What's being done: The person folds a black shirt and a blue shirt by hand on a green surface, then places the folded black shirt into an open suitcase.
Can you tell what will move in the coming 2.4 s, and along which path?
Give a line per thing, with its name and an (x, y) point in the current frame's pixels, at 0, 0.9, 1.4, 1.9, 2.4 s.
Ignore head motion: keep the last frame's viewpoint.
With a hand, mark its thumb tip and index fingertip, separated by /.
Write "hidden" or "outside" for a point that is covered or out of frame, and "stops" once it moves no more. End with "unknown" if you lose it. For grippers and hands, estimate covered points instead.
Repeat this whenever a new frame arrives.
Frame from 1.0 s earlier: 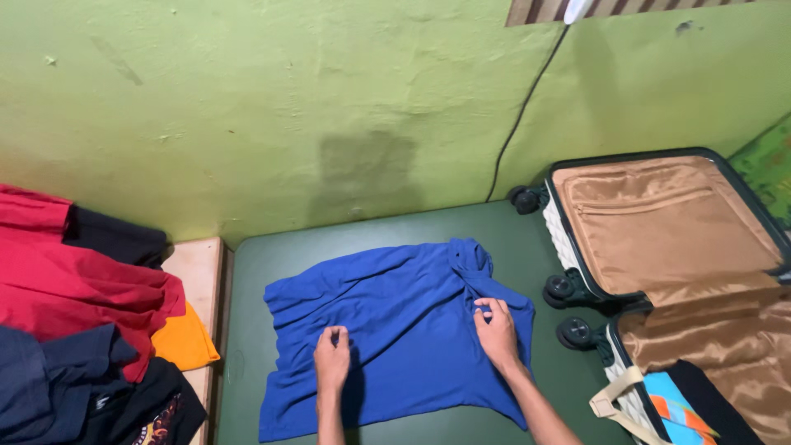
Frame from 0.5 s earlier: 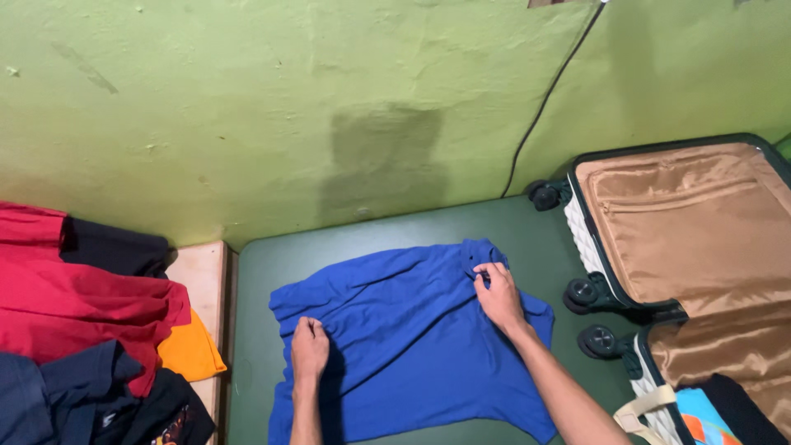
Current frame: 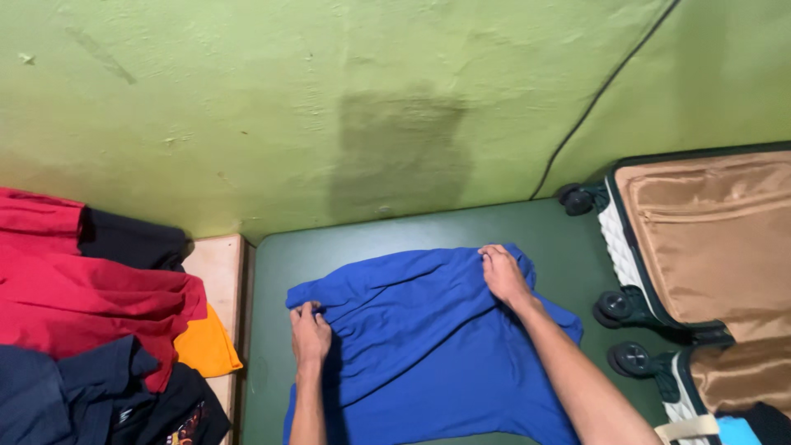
blue polo shirt: (423, 346) (430, 357) (443, 349) (443, 359) (442, 359)
left hand: (321, 312)/(315, 307) (324, 313)/(313, 315) (303, 300)/(311, 288) (315, 361)/(315, 376) (326, 334)/(323, 326)
right hand: (485, 256)/(481, 251) (506, 304)/(500, 289) (534, 263)/(533, 262) (575, 325)/(576, 324) (537, 308)/(547, 283)

